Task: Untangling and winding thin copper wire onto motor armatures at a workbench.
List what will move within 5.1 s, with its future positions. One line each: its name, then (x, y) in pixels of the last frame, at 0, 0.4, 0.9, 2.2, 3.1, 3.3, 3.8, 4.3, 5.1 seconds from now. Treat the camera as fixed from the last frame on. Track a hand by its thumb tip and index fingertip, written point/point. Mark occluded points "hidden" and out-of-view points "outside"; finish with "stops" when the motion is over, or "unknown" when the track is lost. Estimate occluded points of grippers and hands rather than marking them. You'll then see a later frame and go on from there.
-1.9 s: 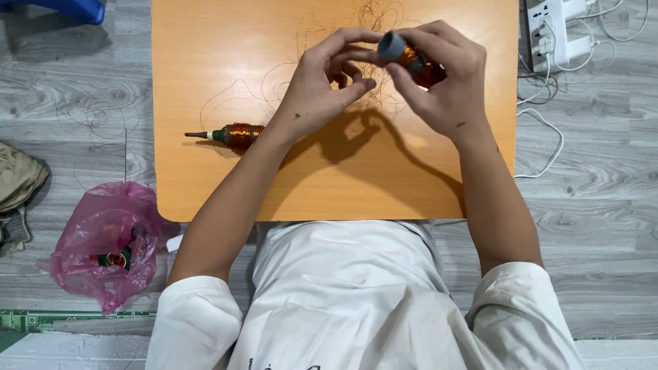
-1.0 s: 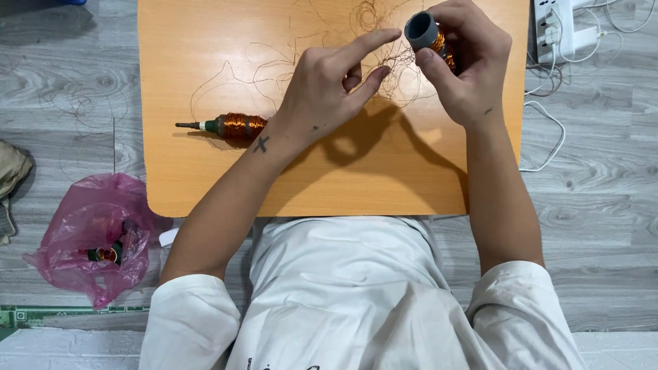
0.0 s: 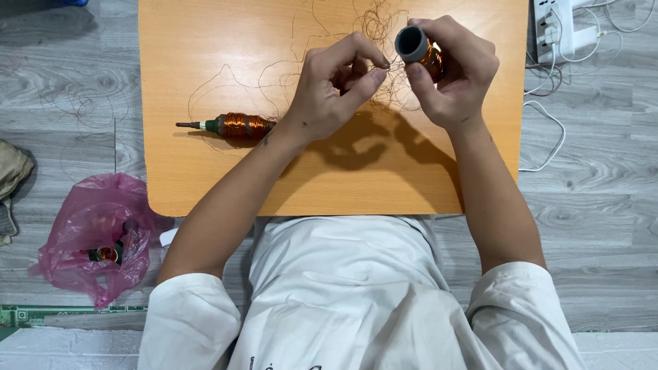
gray plastic tube wound with copper wire: (424, 53) (420, 55) (418, 52) (426, 36) (456, 17) (465, 17) (500, 15) (508, 11) outside
tangle of thin copper wire: (382, 64) (379, 64) (376, 63) (379, 51) (383, 53) (382, 48) (387, 48) (370, 47) outside
left hand: (385, 72)/(382, 71) (384, 61)/(379, 67) (372, 44)/(370, 51) (384, 60)/(357, 64) (376, 61)/(377, 41) (378, 58)/(374, 43) (380, 51)/(380, 39) (359, 31)/(369, 29) outside
right hand: (409, 59)/(413, 27) (397, 64)/(411, 22) (388, 55)/(414, 14) (408, 42)/(419, 12) (445, 15)/(450, 17) (465, 8)/(466, 18) (476, 0)/(491, 19) outside/(508, 7) outside

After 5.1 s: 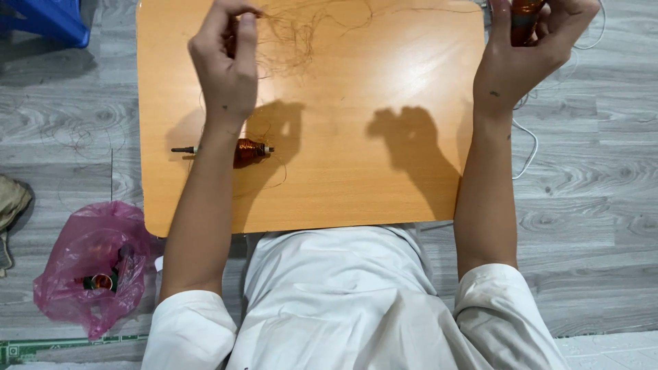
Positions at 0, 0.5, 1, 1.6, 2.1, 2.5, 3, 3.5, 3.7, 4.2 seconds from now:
gray plastic tube wound with copper wire: (525, 15) (585, 9) (514, 45) (382, 72) (383, 73) (376, 83) (375, 84) (364, 89) (370, 92) (377, 113)
tangle of thin copper wire: (288, 39) (228, 23) (227, 36) stops
left hand: (251, 15)/(266, 18) outside (230, 18)/outside (365, 79)/(366, 57) (358, 76)/(344, 91) (356, 77)/(341, 93) (359, 83)/(340, 96) (354, 82)/(340, 94) (351, 83)/(335, 91) (346, 95)/(339, 96)
right hand: outside/(540, 2) outside/(599, 2) (467, 42)/(525, 29) (356, 82)/(375, 52) (358, 79)/(379, 62) (377, 76)/(361, 75) (351, 80)/(382, 71) (377, 71)/(352, 53) (376, 74)/(349, 65) (360, 128)/(367, 98)

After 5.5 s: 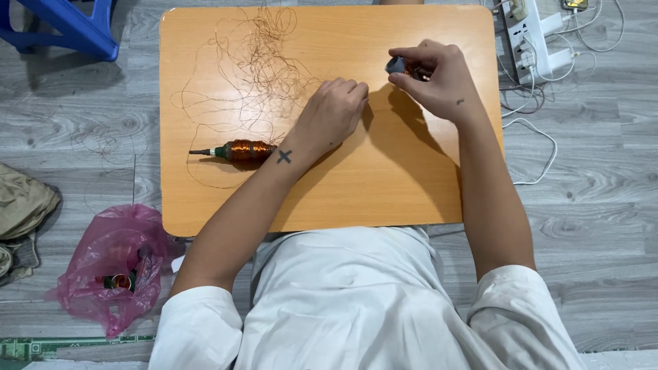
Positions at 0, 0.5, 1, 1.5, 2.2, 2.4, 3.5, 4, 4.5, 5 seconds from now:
gray plastic tube wound with copper wire: (411, 70) (413, 102) (409, 108) (419, 122) stops
tangle of thin copper wire: (265, 64) (273, 57) (272, 66) (279, 71) (276, 75) (275, 76) (273, 79) (270, 80) stops
left hand: (364, 97)/(359, 103) (344, 113)/(349, 100) (356, 123)/(358, 107) (352, 108)/(355, 103) (352, 95)/(343, 93) (349, 95)/(344, 92) (351, 93)/(351, 88) (348, 89)/(348, 87) stops
right hand: (391, 79)/(389, 55) (404, 120)/(383, 116) (409, 124)/(386, 122) (364, 122)/(364, 120) (367, 100)/(365, 104) (367, 94)/(363, 93) (376, 86)/(369, 87) (371, 92)/(370, 88) (378, 97)/(366, 104) (369, 92)/(366, 93)

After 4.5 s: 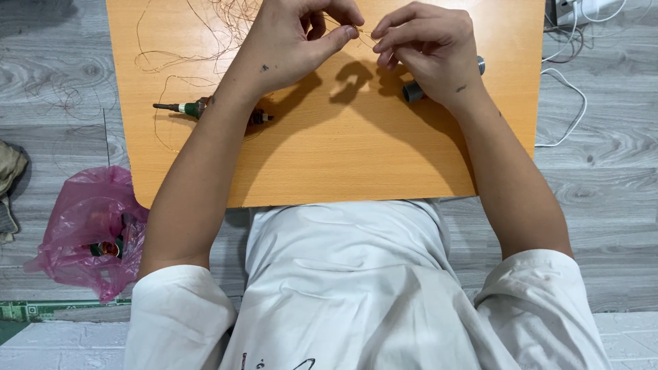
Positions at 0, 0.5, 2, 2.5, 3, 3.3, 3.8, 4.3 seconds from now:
gray plastic tube wound with copper wire: (444, 79) (444, 79) (436, 106) (404, 49) (399, 31) (396, 29) (391, 42) (385, 42)
tangle of thin copper wire: (234, 16) (233, 18) (228, 19) (224, 13) (231, 4) (236, 2) (242, 8) (241, 10)
left hand: (354, 28)/(359, 28) (353, 24)/(354, 26) (346, 22)/(349, 23) (344, 6)/(344, 4) (351, 19)/(352, 15) (357, 17)/(359, 10) (367, 57)/(372, 21) (362, 58)/(365, 24)
right hand: (393, 42)/(378, 51) (382, 34)/(378, 36) (424, 117)/(411, 72) (401, 53)/(376, 16) (395, 37)/outside (383, 35)/(394, 8) (374, 48)/(383, 29) (371, 50)/(384, 19)

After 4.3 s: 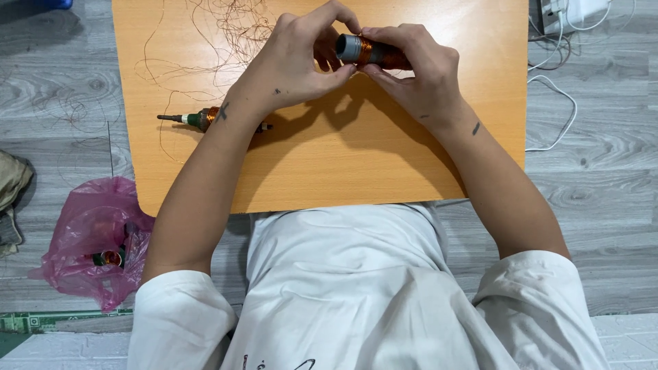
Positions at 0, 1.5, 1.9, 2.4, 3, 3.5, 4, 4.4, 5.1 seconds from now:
gray plastic tube wound with copper wire: (374, 53) (365, 57) (368, 64) (373, 99) (362, 108) (360, 95) (366, 85) (367, 76) outside
tangle of thin copper wire: (241, 27) (234, 32) (238, 34) (246, 28) (247, 33) (248, 27) (243, 25) (242, 26) (292, 38)
left hand: (354, 68)/(356, 37) (361, 69)/(364, 46) (357, 70)/(362, 51) (360, 98)/(373, 73) (349, 104)/(363, 92) (347, 96)/(362, 77) (352, 87)/(365, 64) (355, 77)/(358, 50) (331, 5)/(316, 2)
right hand: (363, 61)/(374, 32) (356, 66)/(371, 63) (397, 50)/(388, 48) (386, 63)/(369, 75) (361, 108)/(358, 107) (388, 68)/(384, 67) (387, 66)/(386, 73) (406, 50)/(402, 53) (413, 46)/(411, 55)

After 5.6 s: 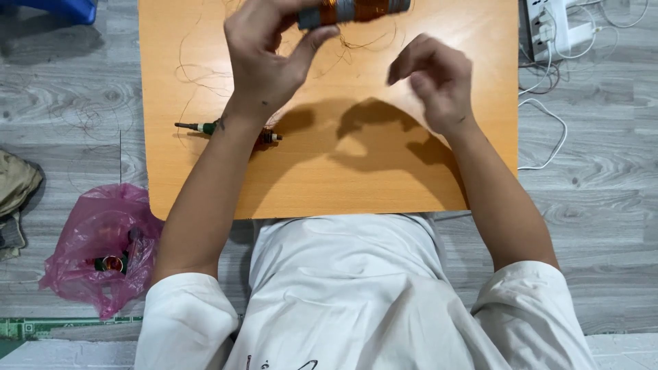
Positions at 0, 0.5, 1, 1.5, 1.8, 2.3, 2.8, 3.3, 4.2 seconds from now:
gray plastic tube wound with copper wire: (354, 9) (385, 40) (337, 16) outside outside (298, 5) outside (332, 24) (343, 53)
tangle of thin copper wire: (298, 39) (276, 23) (329, 80) (329, 73) (321, 66) (327, 56) (326, 50) (330, 74) (331, 51)
left hand: (340, 27)/(320, 5) (365, 59)/(369, 45) (344, 24)/outside (324, 2)/outside outside outside outside (346, 37)/outside (348, 70)/(356, 33)
right hand: (414, 73)/(402, 74) (397, 52)/(409, 51) (397, 63)/(379, 59) (394, 76)/(374, 73) (404, 71)/(383, 79) (435, 51)/(417, 68) (429, 52)/(412, 67) (397, 78)/(394, 10) (381, 106)/(377, 104)

